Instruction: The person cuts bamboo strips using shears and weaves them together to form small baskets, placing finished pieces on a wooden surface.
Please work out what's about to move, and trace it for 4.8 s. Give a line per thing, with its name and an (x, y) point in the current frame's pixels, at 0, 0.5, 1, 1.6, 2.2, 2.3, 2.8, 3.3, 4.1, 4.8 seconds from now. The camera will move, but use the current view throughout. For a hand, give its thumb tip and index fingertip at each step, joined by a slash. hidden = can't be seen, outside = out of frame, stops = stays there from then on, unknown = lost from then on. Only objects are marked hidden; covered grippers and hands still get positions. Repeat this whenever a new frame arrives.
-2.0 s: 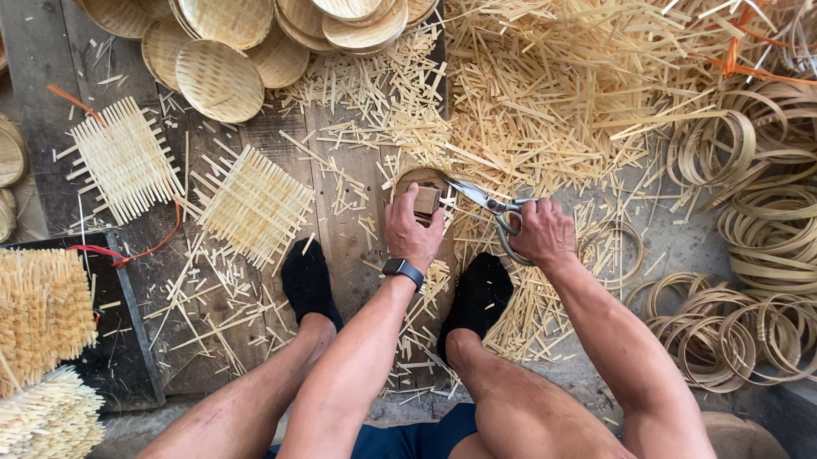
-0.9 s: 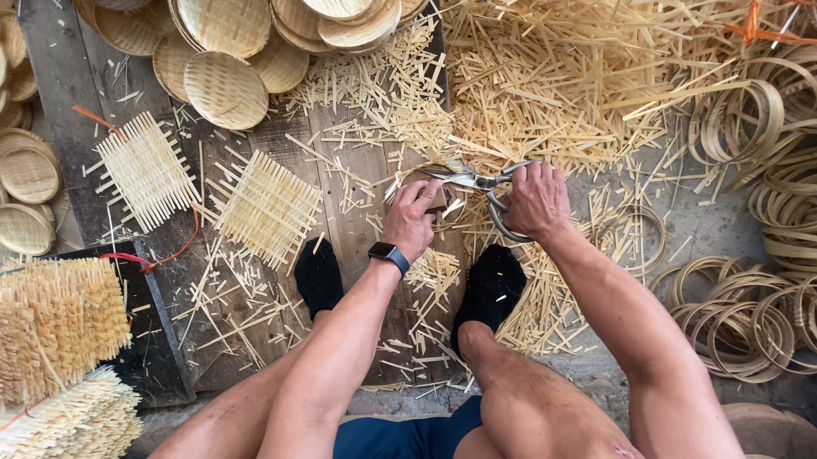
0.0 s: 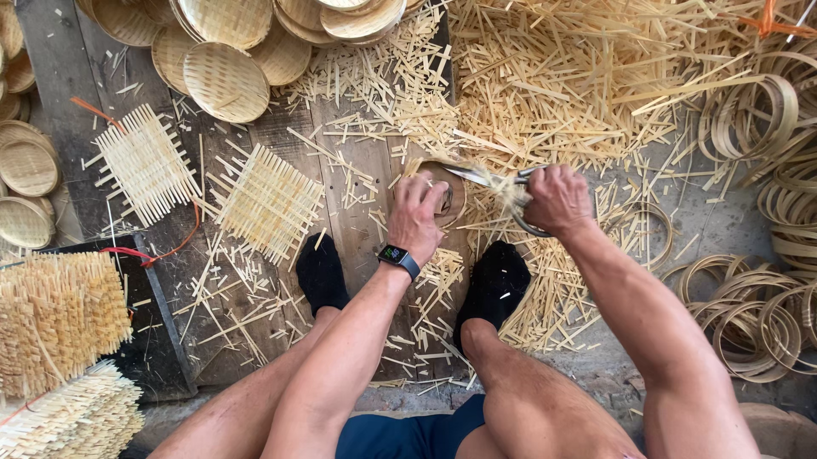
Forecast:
metal shears: (506, 186) (510, 185) (509, 182) (507, 184) (515, 187) (525, 184) (549, 170) stops
round wooden mold with block handle: (437, 194) (438, 195) (427, 195) (429, 197) (439, 199) (439, 201) (446, 215) (446, 215) (432, 214) (448, 235)
small round bamboo basket: (433, 191) (434, 191) (425, 192) (428, 194) (435, 198) (436, 200) (441, 212) (444, 213) (430, 215) (437, 220)
left hand: (427, 216)/(443, 184) (441, 214)/(425, 174) (448, 213)/(437, 187) (432, 214)/(439, 190) (431, 217)/(453, 197) (427, 218)/(453, 200) (434, 189)/(429, 177) (433, 190)/(427, 184) (415, 230)/(419, 231) (430, 207)/(433, 197)
right hand: (532, 192)/(547, 182) (540, 188)/(554, 180) (535, 188)/(553, 184) (536, 195)/(544, 185) (534, 195)/(553, 190) (540, 192)/(566, 193) (472, 198)/(474, 192) (470, 213)/(476, 200) (456, 221)/(464, 227) (439, 238)/(452, 229)

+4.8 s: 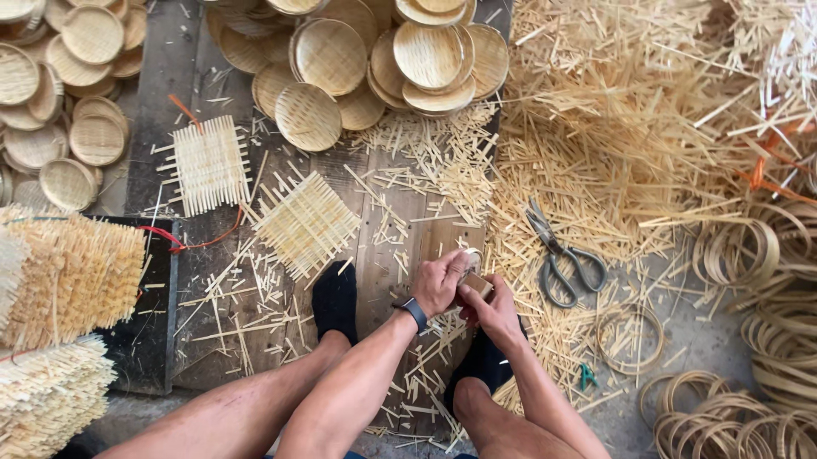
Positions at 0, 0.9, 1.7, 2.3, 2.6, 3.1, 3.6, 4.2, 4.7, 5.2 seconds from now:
round wooden mold with block handle: (472, 286) (502, 274) (470, 281) (451, 269) (454, 266) hidden hidden hidden hidden hidden
small round bamboo basket: (465, 270) (448, 264) hidden hidden hidden hidden hidden hidden hidden hidden
yellowish woven bamboo mat: (306, 224) (306, 224) (306, 224) (306, 224) (309, 210) (450, 251) (450, 259) (449, 260) (463, 248) (463, 248)
thin bamboo ring: (629, 338) (629, 338) (629, 338) (629, 338) (629, 338) (629, 338) (629, 338) (629, 338) (659, 337) (580, 276)
left hand: (464, 256)/(465, 250) (443, 233)/(443, 242) (456, 269)/(452, 267) (307, 259)/(295, 267) (296, 233)/(277, 233) (417, 257)/(410, 245) (421, 267)/(413, 253) (419, 267)/(407, 247) (383, 227)/(356, 209) (547, 253)/(558, 250)
right hand: (463, 287)/(475, 283) (526, 283)/(500, 285) (502, 279)/(477, 278) (467, 280)/(464, 275) (469, 276)/(467, 272) (482, 270)/(488, 263) (483, 278)/(493, 274) (483, 278)/(494, 276) (629, 342)/(644, 341) (544, 322)/(559, 321)

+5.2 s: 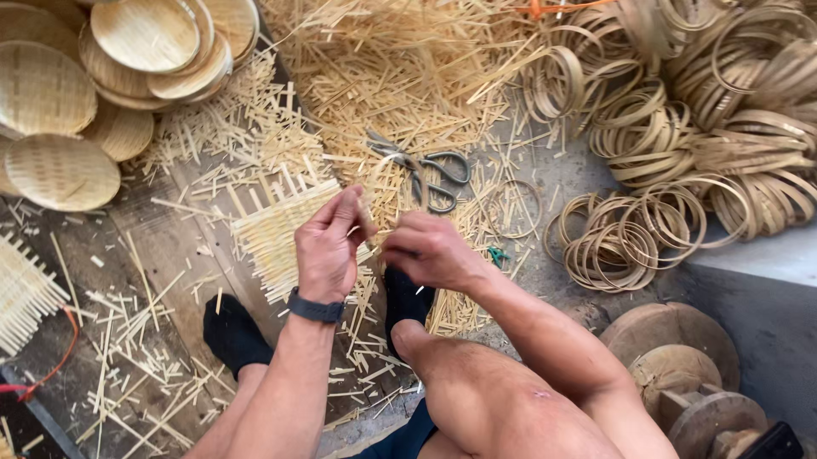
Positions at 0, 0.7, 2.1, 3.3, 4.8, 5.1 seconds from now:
thin bamboo ring: (393, 198) (361, 283) (335, 264) (305, 248) stops
left hand: (346, 198)/(358, 189) (316, 230)/(332, 237) (257, 218)/(255, 253) (275, 247)/(268, 240) (284, 248)/(275, 244) (285, 249)/(276, 249)
right hand: (386, 258)/(396, 249) (343, 256)/(327, 233) (340, 203)/(338, 232) (331, 220)/(335, 215) (333, 220)/(338, 216) (335, 219)/(344, 215)

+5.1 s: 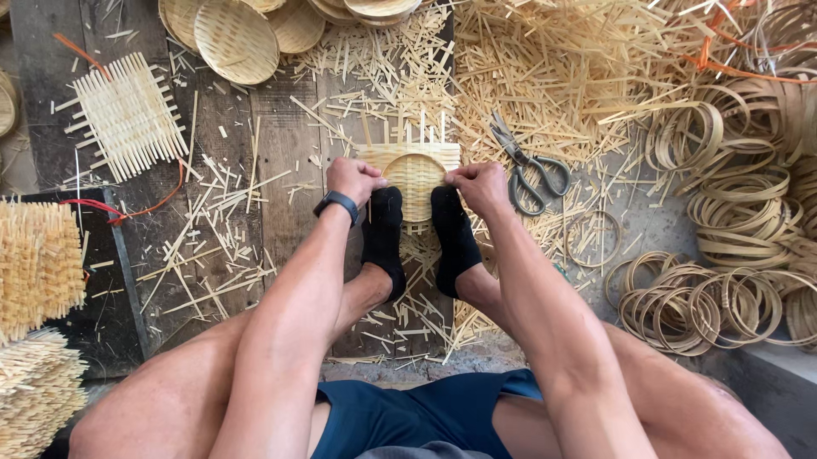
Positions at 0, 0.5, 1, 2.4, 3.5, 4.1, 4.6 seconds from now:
metal shears: (526, 163) (526, 163) (526, 163) (526, 163) (478, 179) (502, 170) (493, 175)
round wooden mold with block handle: hidden hidden hidden (414, 197) (422, 167) stops
yellowish woven bamboo mat: (411, 179) (426, 177) (427, 179) (412, 200) (416, 163) stops
left hand: (384, 181)/(377, 176) (429, 149)/(427, 141) (427, 141)/(421, 145) (404, 237)/(415, 227) (423, 185)/(418, 152) (429, 191)/(424, 157) (420, 189)/(423, 157)
right hand: (447, 175)/(454, 174) (415, 208)/(408, 223) (412, 212)/(405, 223) (554, 201)/(556, 198) (485, 197)/(505, 182) (508, 183)/(530, 178) (506, 187)/(525, 177)

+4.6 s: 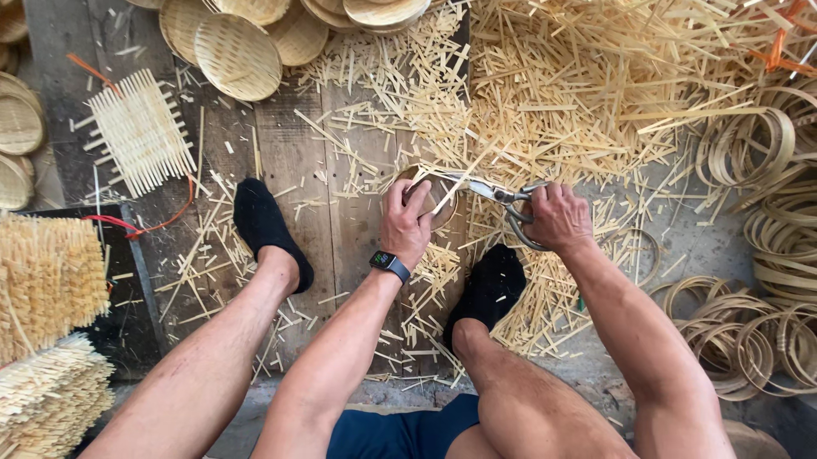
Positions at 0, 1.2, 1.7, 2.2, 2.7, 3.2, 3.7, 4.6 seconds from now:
metal shears: (508, 199) (509, 201) (500, 199) (494, 192) (499, 194) (498, 206) (535, 191) (555, 184)
round wooden mold with block handle: (425, 198) (429, 196) (429, 198) (429, 200) (432, 203) (437, 211) (440, 213) (448, 224)
yellowish woven bamboo mat: (424, 194) (427, 194) (428, 197) (428, 199) (429, 202) (435, 209) (437, 211) (448, 222)
left hand: (428, 216)/(429, 185) (443, 219)/(437, 182) (444, 217)/(436, 185) (442, 220)/(451, 192) (427, 223)/(450, 212) (434, 235)/(439, 237) (432, 234)/(440, 235) (427, 201)/(423, 195)
right hand: (523, 211)/(545, 200) (527, 211)/(548, 200) (509, 215)/(538, 196) (510, 208)/(533, 190) (514, 208)/(537, 199) (506, 223)/(538, 204) (543, 210)/(565, 211) (475, 213)/(477, 217)

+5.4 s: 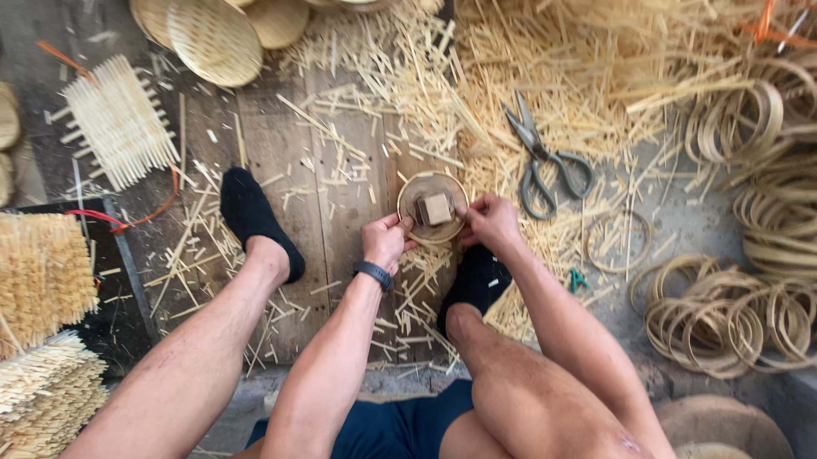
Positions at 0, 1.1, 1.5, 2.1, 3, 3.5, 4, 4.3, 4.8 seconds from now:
round wooden mold with block handle: (434, 209) (459, 212) (414, 200) (427, 205) hidden hidden hidden hidden hidden
yellowish woven bamboo mat: (431, 208) outside hidden hidden hidden hidden hidden hidden hidden
pale woven bamboo mat: (117, 122) (117, 122) (117, 122) (134, 142) (438, 178) (410, 199) (403, 197) (401, 197) (410, 193)
left hand: (408, 217)/(406, 212) (178, 5)/(232, 9) (407, 185)/(411, 189) (161, 164)/(166, 192) (376, 178)/(359, 179) (370, 204)/(343, 174) (377, 208)/(366, 192) (375, 203)/(349, 185) (414, 235)/(405, 231)
right hand: (458, 204)/(465, 213) (480, 211)/(464, 220) (449, 193)/(426, 194) (466, 229)/(456, 234) (462, 203)/(467, 162) (453, 200)/(453, 187) (440, 204)/(446, 177) (435, 204)/(442, 179) (448, 201)/(459, 173)

